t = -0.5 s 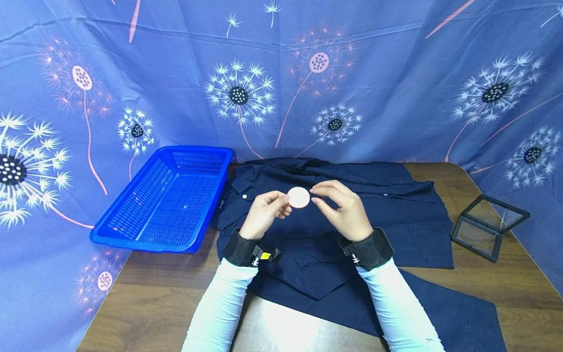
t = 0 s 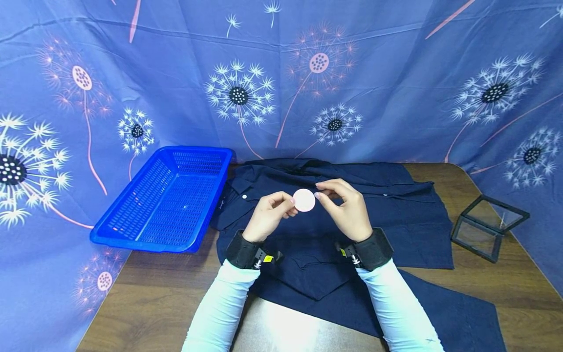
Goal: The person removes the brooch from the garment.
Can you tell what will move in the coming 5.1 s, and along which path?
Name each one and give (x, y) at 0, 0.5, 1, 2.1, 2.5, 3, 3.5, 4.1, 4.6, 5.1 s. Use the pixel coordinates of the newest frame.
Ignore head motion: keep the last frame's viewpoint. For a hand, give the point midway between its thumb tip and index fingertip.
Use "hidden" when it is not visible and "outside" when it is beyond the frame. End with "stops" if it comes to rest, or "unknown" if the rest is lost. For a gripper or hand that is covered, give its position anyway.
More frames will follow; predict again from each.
right hand: (322, 190) (320, 195) (316, 201) (315, 206) stops

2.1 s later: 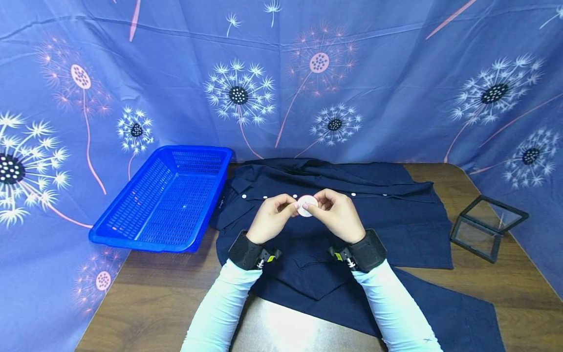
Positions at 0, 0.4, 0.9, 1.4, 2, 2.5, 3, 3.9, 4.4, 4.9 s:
right hand: (314, 205) (314, 205) (314, 204) (314, 204) (314, 204) (313, 205) (313, 205) (322, 194) (328, 196) (321, 205)

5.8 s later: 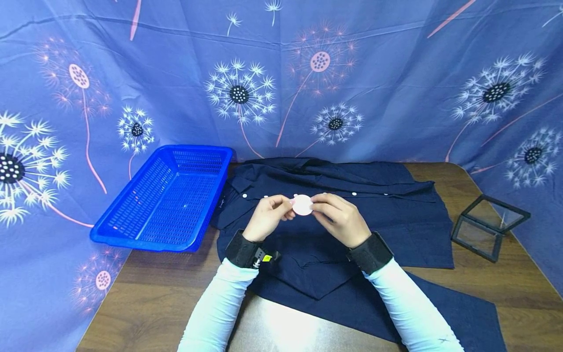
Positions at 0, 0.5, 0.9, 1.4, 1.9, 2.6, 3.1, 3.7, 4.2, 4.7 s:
round red pin brooch: (302, 204) (301, 205) (302, 205) (307, 202) (322, 195) (361, 187) (398, 191) (431, 200) (451, 209) (464, 218)
left hand: (299, 206) (299, 206) (301, 206) (301, 209) (292, 210) (275, 210) (265, 213) (267, 224) (270, 237) (268, 243)
right hand: (318, 212) (318, 212) (319, 210) (323, 205) (338, 198) (379, 191) (417, 194) (452, 203) (474, 212) (489, 222)

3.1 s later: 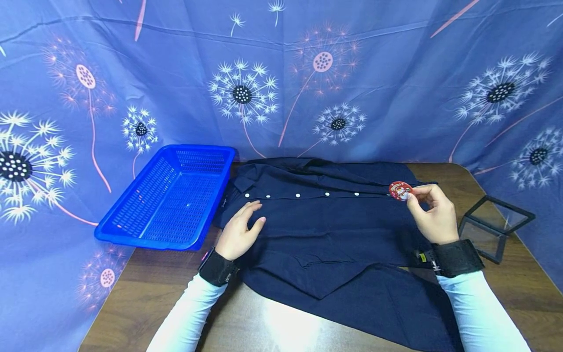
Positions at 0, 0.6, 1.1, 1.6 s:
round red pin brooch: (400, 191) (434, 200) (454, 210) (468, 219)
left hand: (268, 213) (269, 224) (272, 237) (271, 242)
right hand: (420, 194) (455, 204) (477, 213) (492, 223)

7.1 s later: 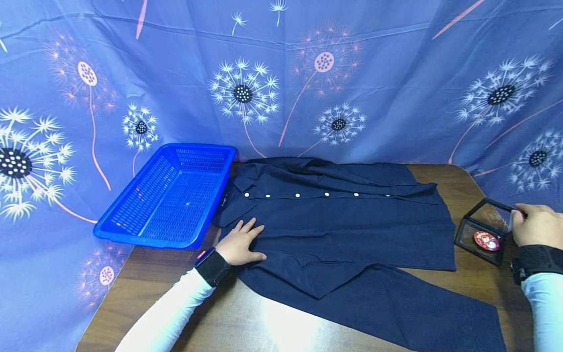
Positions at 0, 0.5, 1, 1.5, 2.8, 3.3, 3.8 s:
right hand: (533, 210) (532, 211) (531, 215) (528, 224) (506, 249) (502, 254) unknown

